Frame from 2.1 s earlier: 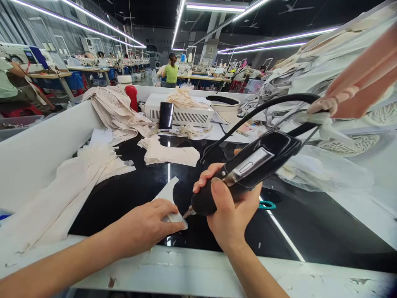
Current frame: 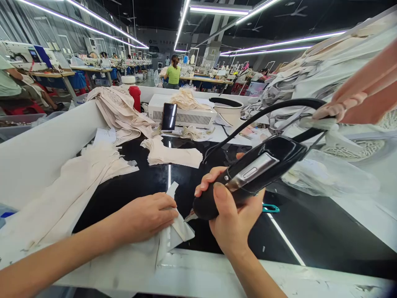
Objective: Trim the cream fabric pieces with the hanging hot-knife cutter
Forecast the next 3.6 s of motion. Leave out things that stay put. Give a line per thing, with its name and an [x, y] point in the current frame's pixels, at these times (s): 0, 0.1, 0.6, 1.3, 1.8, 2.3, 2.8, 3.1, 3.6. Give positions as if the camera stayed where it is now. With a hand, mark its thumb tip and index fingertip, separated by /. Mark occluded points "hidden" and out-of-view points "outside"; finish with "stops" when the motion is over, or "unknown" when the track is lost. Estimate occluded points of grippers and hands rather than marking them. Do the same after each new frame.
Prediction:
black hot-knife cutter: [248, 175] [249, 175] [244, 172] [227, 162] [225, 160] [231, 163] [226, 159] [216, 156] [208, 150]
left hand: [173, 218]/[176, 219] [170, 216]/[175, 215] [171, 226]/[178, 218] [170, 225]/[179, 218] [169, 205]/[176, 204] [158, 198]/[174, 204] [155, 201]/[173, 209] stops
right hand: [211, 179]/[234, 167] [210, 178]/[234, 165] [210, 178]/[230, 169] [201, 168]/[220, 162] [199, 168]/[219, 160] [201, 171]/[223, 164] [201, 165]/[222, 159] [197, 164]/[215, 158] [194, 157]/[211, 153]

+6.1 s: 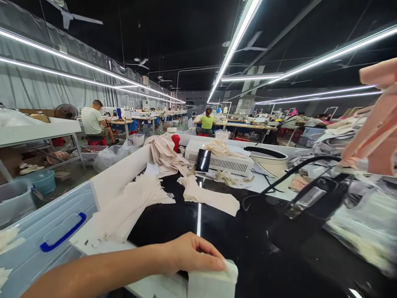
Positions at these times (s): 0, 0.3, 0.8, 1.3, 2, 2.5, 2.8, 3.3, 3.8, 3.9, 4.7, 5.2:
cream fabric piece: [212, 280] [210, 285] outside outside outside outside outside outside outside outside outside outside
left hand: [231, 269]/[226, 269] [233, 267]/[224, 271] [236, 296]/[226, 297] outside outside outside outside outside outside outside outside outside

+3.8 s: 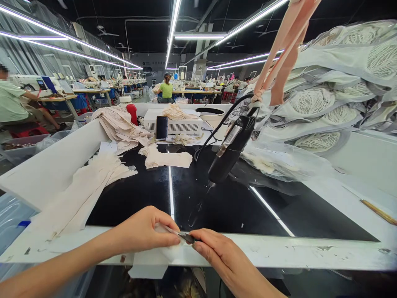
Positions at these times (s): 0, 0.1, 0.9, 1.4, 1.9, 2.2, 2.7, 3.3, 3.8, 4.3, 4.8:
teal thread snips: [189, 238] [188, 239] [187, 239] [185, 239] [192, 244] [190, 244] [201, 240] [228, 203] [233, 197] stops
cream fabric piece: [156, 257] [157, 257] [156, 260] [157, 260] [164, 262] [165, 262] [169, 274] [178, 259] [186, 246] [159, 229] [154, 208]
left hand: [178, 241]/[179, 244] [179, 240]/[179, 243] [178, 243]/[180, 246] [180, 244]/[182, 247] [183, 252]/[186, 254] [183, 251]/[186, 253] [183, 262]/[182, 268] [185, 258]/[186, 264] [192, 237]/[185, 244] unknown
right hand: [190, 237]/[184, 246] [190, 238]/[184, 245] [187, 237]/[180, 243] [186, 238]/[179, 245] [194, 243]/[186, 252] [191, 243]/[184, 251] [203, 238]/[196, 250] [231, 206]/[229, 202] [185, 261]/[184, 233] [174, 248]/[177, 245] [174, 212]/[177, 216]

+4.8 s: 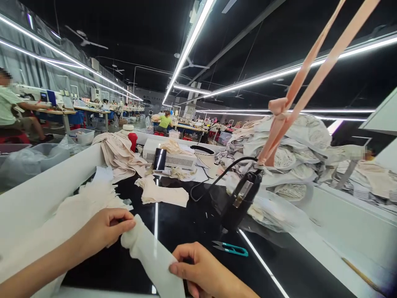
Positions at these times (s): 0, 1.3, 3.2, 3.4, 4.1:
cream fabric piece: [153, 260] [161, 191] [164, 192] stops
cream fabric piece: hidden hidden [65, 238] [125, 250] [146, 264]
left hand: [137, 219]/[132, 230] [153, 188]/[153, 187] [96, 201]/[95, 209] [130, 233]/[129, 243] [156, 235]/[155, 249]
right hand: [169, 264]/[172, 271] [180, 200]/[174, 199] unknown

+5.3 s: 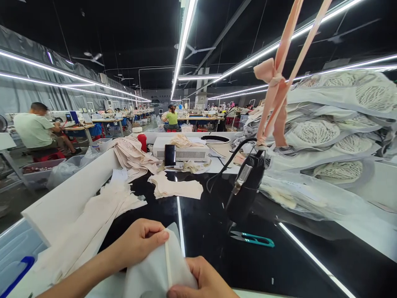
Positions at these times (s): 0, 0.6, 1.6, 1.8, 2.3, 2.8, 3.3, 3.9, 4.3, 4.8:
black hot-knife cutter: [246, 187] [246, 187] [238, 184] [224, 183] [212, 183] [213, 182] [213, 182] [211, 184] stops
cream fabric piece: [160, 269] [180, 264] [171, 269] [171, 271] [170, 272] [170, 273] [170, 270] [168, 273] stops
left hand: [172, 234]/[152, 246] [182, 249]/[190, 247] [197, 259]/[202, 258] [197, 261]/[198, 261] [200, 263]/[200, 260] [199, 261]/[199, 264] [198, 257]/[200, 260] [197, 263]/[198, 263] stops
right hand: [163, 296]/[175, 295] [204, 270]/[201, 264] [224, 191]/[230, 184] [213, 188]/[219, 186] [209, 189]/[214, 182] [210, 188]/[214, 181] [212, 188]/[214, 181] [209, 191]/[212, 182] [209, 192]/[212, 185] [206, 191]/[210, 181]

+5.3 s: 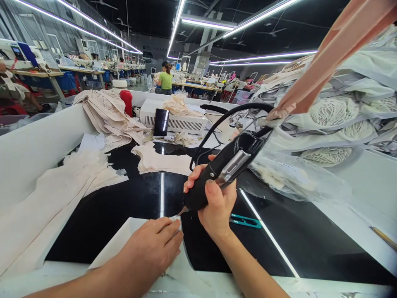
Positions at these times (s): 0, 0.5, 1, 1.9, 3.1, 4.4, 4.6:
black hot-knife cutter: [224, 171] [217, 171] [216, 170] [275, 198] [263, 201] [238, 186] [258, 188]
cream fabric piece: [148, 249] [147, 250] [147, 250] [137, 229] [135, 229] [140, 226] [141, 226]
left hand: [180, 240]/[181, 235] [180, 241]/[181, 233] [182, 241]/[181, 233] [185, 257]/[188, 243] [181, 251]/[183, 241] [177, 248]/[178, 244] [177, 248]/[176, 247]
right hand: [206, 175]/[210, 163] [202, 178]/[206, 162] [200, 178]/[204, 165] [252, 208]/[249, 181] [238, 212]/[238, 190] [214, 193]/[221, 175] [226, 196]/[232, 180]

